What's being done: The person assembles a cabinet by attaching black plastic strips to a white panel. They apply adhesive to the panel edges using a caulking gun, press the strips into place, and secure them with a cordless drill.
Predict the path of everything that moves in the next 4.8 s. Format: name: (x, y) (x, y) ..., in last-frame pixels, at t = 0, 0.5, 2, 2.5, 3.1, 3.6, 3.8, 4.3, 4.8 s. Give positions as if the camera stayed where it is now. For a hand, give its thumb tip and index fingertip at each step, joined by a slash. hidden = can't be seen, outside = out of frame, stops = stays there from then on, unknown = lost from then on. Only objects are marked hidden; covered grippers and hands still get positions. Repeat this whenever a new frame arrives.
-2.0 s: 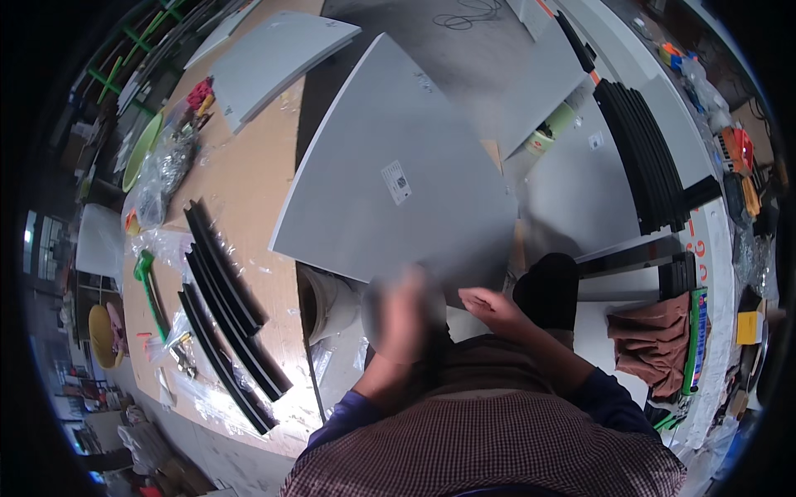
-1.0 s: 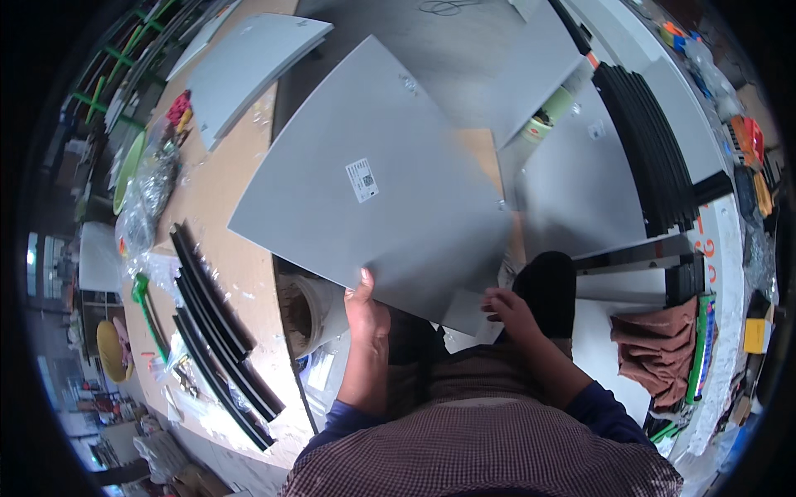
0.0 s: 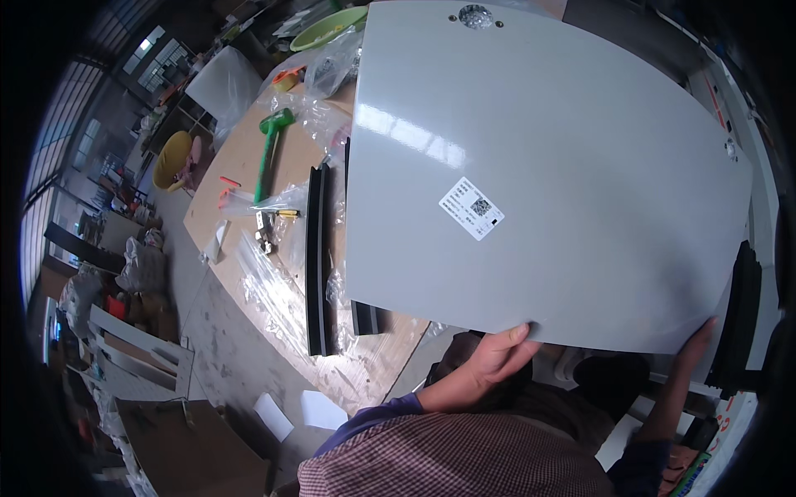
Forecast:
white cabinet panel: (541, 186) (534, 185) (520, 185) (518, 191) (621, 239) (645, 301) (634, 304) (625, 305) (626, 297)
right hand: (714, 317)/(701, 311) (718, 310)/(703, 301) (675, 314)/(663, 314) (646, 308)/(643, 312) (669, 260)/(649, 244) (651, 309)/(651, 291) (629, 336)/(638, 311) (620, 342)/(631, 321) (611, 322)/(623, 315)

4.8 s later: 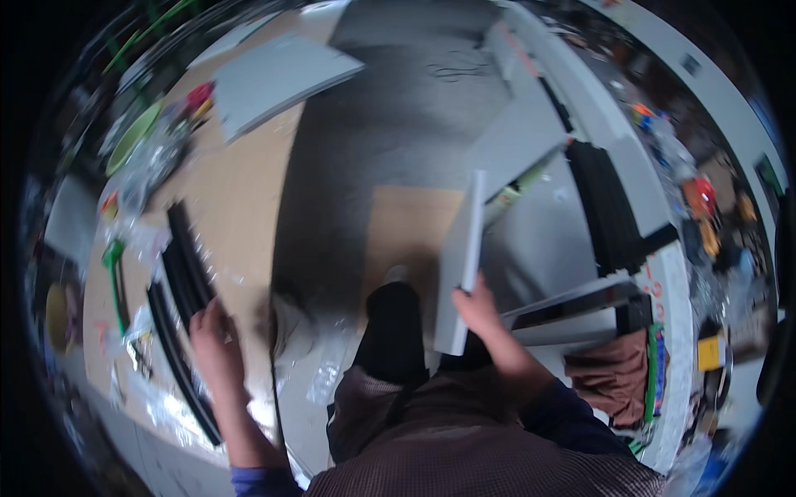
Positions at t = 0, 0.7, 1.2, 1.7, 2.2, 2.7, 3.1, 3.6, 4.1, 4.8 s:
white cabinet panel: (460, 261) (462, 261) (495, 238) (456, 259) (463, 256) (463, 260) (461, 265) (459, 264) (464, 261) (469, 252)
black plastic strip: (193, 263) (168, 254) (426, 194) (535, 249) (493, 263) (492, 262) (490, 261) (490, 262) (494, 260) (294, 250)
left hand: (240, 323)/(222, 304) (167, 298)/(166, 293) (409, 339)/(397, 326) (445, 373)/(424, 301) (461, 359)/(451, 301) (466, 359)/(470, 306) (471, 359)/(474, 304) (479, 360)/(475, 303) (484, 362)/(481, 306) (490, 340)/(487, 309)
right hand: (457, 290)/(469, 277) (451, 279)/(468, 265) (443, 308)/(471, 253) (527, 292)/(525, 284) (496, 292)/(506, 270) (488, 296)/(507, 266) (485, 290)/(504, 257) (486, 287)/(505, 256) (493, 289)/(511, 258) (303, 263)/(296, 235)

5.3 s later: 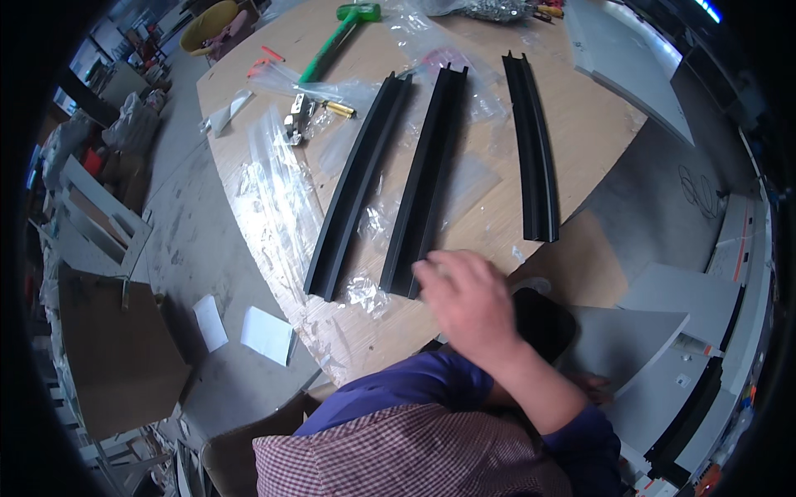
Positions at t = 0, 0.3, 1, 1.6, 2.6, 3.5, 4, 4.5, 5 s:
black plastic strip: (427, 180) (445, 173) (475, 166) stops
black plastic strip: (354, 184) (354, 184) (399, 174) (400, 187) (657, 394) (649, 385) stops
left hand: (580, 412)/(596, 389) (579, 410)/(597, 386) (575, 418)/(598, 392) (579, 424)/(605, 397) (566, 426)/(602, 400) (565, 431)/(604, 403) (565, 430)/(605, 399) (561, 428)/(598, 400) (571, 436)/(600, 403)
right hand: (434, 291)/(428, 269) (435, 275)/(446, 260) (392, 295)/(397, 273) (424, 278)/(442, 267) (618, 440)/(615, 437) (608, 416)/(627, 411) (611, 411)/(630, 406) (606, 409)/(631, 407) (601, 415)/(632, 408)

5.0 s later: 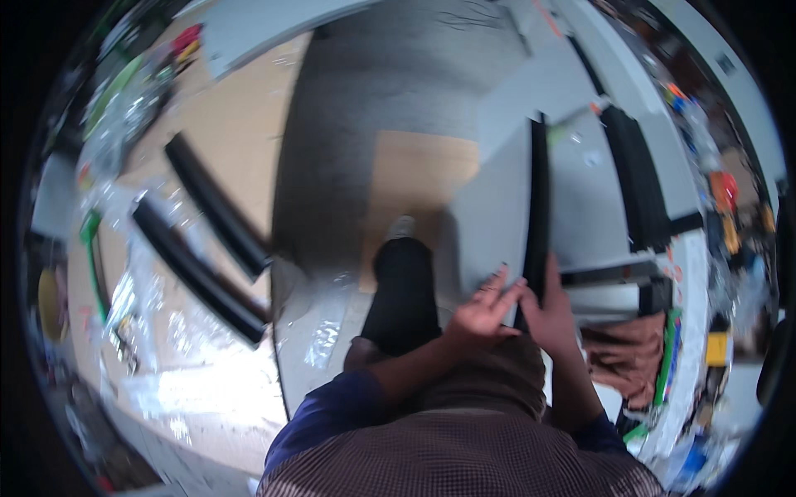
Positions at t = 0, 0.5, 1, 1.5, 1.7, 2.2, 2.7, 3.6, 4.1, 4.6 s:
white cabinet panel: (495, 217) (512, 183) (481, 192) (468, 202) (463, 203) (472, 190) (480, 199) stops
black plastic strip: (537, 217) (417, 159) (236, 145) stops
green caulking gun with blue cartridge: (669, 367) (669, 367) (669, 367) (669, 367) (669, 367) (664, 352) (683, 355) (609, 282) (590, 263) (580, 230)
left hand: (522, 333)/(517, 281) (508, 317)/(510, 287) (471, 295)/(469, 267) (470, 307)/(487, 274) (464, 307)/(478, 269) (475, 327)/(485, 270) (577, 360)/(585, 357) (601, 222)/(620, 256) (578, 212)/(600, 241) (561, 181)/(581, 209)
right hand: (527, 291)/(554, 250) (471, 260)/(463, 214) (284, 263)/(279, 227) (578, 348)/(591, 331) (616, 369)/(639, 355) (656, 385)/(671, 372) (669, 406)/(706, 374) (552, 398)/(571, 348) (552, 374)/(561, 342) (551, 348)/(558, 313)

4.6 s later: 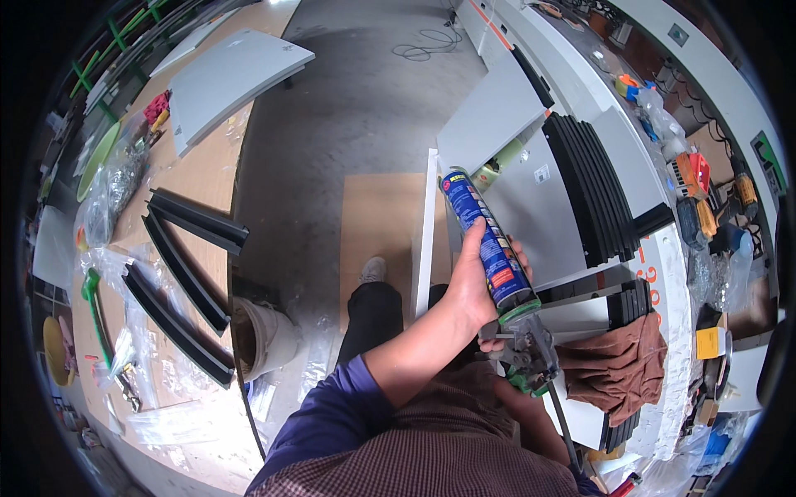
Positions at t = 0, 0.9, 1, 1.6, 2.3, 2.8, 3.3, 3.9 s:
green caulking gun with blue cartridge: (500, 263) (491, 255) (492, 255) (490, 257) (491, 268) (492, 282) (501, 320) (507, 342)
left hand: (479, 216)/(507, 239) (468, 208)/(497, 233) (468, 208)/(498, 233) (465, 211)/(499, 236) (465, 223)/(500, 248) (467, 238)/(503, 264) (477, 278)/(515, 302) (480, 301)/(522, 324)
right hand: (496, 378)/(494, 345) (486, 361)/(487, 361) (486, 361)/(487, 361) (487, 363)/(488, 363) (487, 384)/(486, 364) (491, 397)/(495, 378) (501, 434)/(499, 406) (510, 449)/(511, 427)

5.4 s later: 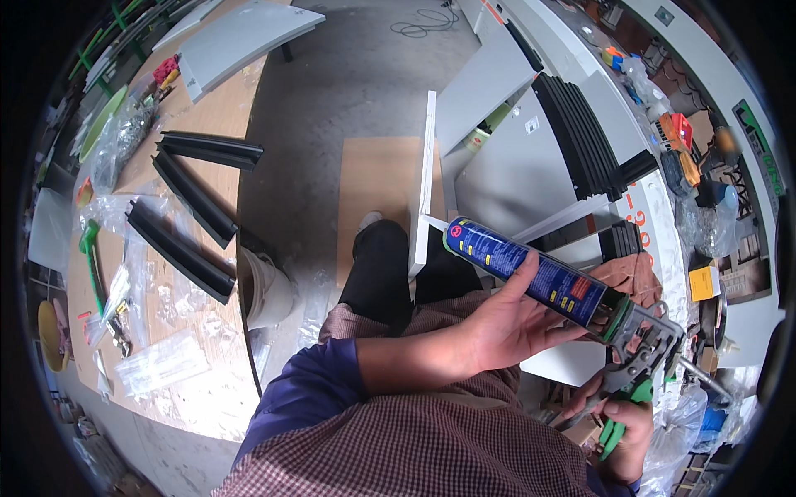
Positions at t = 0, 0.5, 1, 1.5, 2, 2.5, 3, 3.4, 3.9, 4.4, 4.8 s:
green caulking gun with blue cartridge: (557, 286) (568, 299) (574, 304) (575, 298) (581, 284) (575, 264) (568, 257) (570, 253) (559, 239) (530, 160) (517, 151)
left hand: (530, 246)/(584, 280) (540, 262)/(590, 293) (542, 274)/(594, 299) (536, 261)/(582, 304) (550, 245)/(589, 293) (557, 230)/(583, 273) (552, 227)/(575, 262) (561, 219)/(589, 243) (553, 207)/(572, 225) (512, 119)/(540, 146) (495, 115)/(523, 134)
right hand: (612, 414)/(586, 395) (640, 413)/(608, 398) (657, 416)/(620, 408) (685, 386)/(630, 400) (695, 366)/(638, 390) (671, 352)/(622, 367) (652, 353)/(607, 359) (628, 361)/(620, 338) (603, 341)/(624, 322) (538, 288)/(540, 245) (535, 268)/(528, 230)

